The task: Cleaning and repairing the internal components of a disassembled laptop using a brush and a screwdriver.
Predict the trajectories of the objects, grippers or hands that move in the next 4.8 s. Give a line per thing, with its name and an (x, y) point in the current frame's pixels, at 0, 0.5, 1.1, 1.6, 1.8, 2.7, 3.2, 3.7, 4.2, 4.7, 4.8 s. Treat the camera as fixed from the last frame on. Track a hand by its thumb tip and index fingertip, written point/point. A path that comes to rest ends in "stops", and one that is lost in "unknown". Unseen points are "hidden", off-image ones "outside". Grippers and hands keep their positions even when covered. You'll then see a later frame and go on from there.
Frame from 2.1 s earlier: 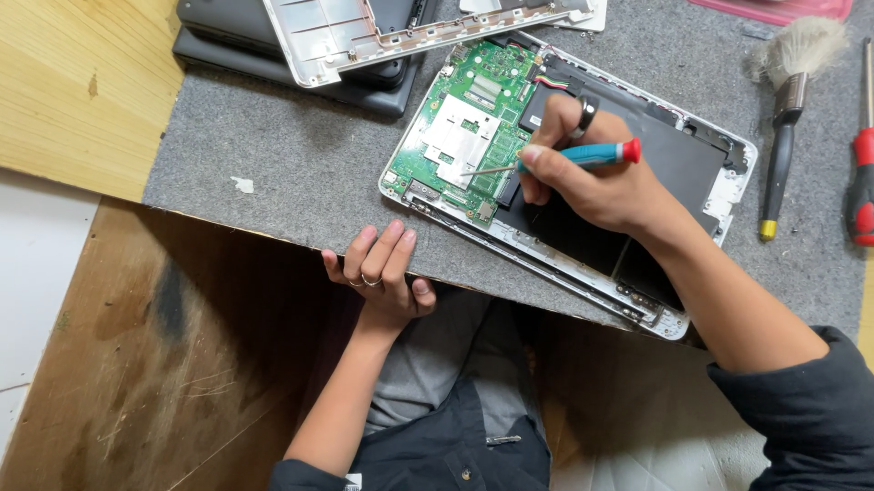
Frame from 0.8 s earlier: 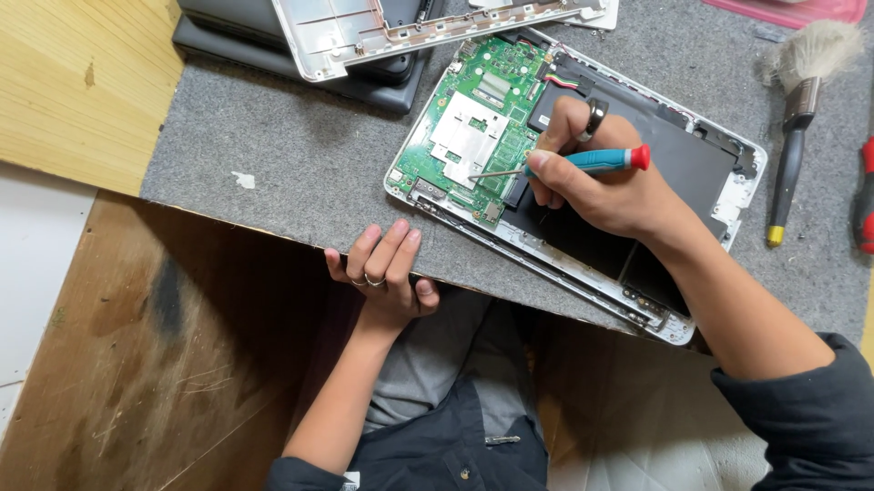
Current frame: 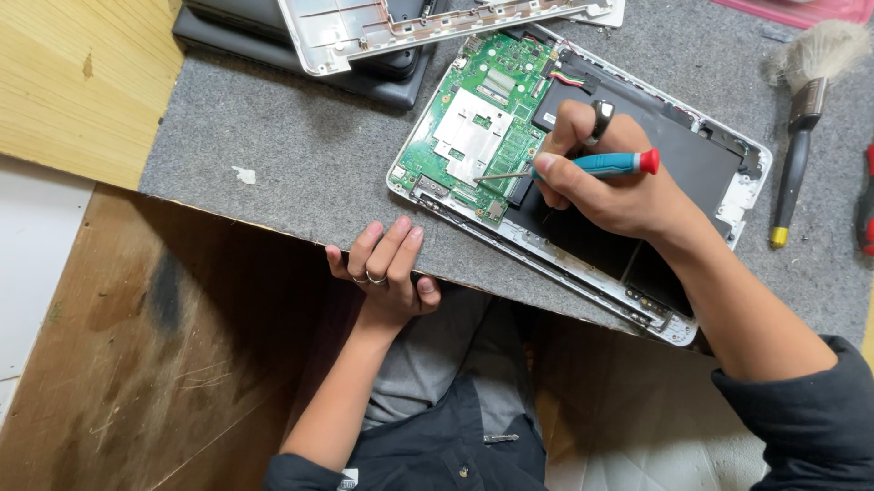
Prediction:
right hand: (540, 167)/(566, 170) (536, 160)/(553, 178) (533, 162)/(552, 179) (531, 163)/(548, 180) (531, 157)/(548, 175) (531, 156)/(547, 174) (534, 157)/(551, 173) (534, 160)/(554, 178) (543, 160)/(557, 178) (546, 146)/(562, 164) (544, 148)/(562, 166)

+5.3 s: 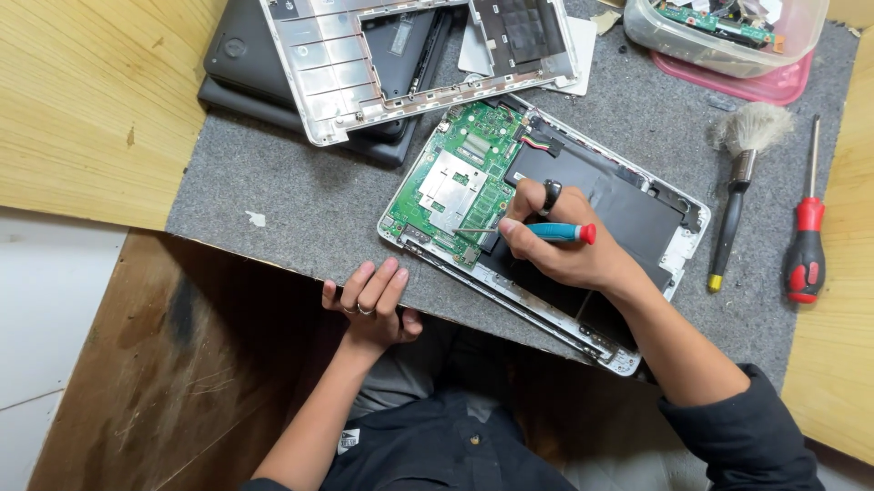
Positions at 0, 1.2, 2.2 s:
right hand: (502, 221)/(520, 236) (497, 241)/(506, 240) (496, 240)/(503, 240)

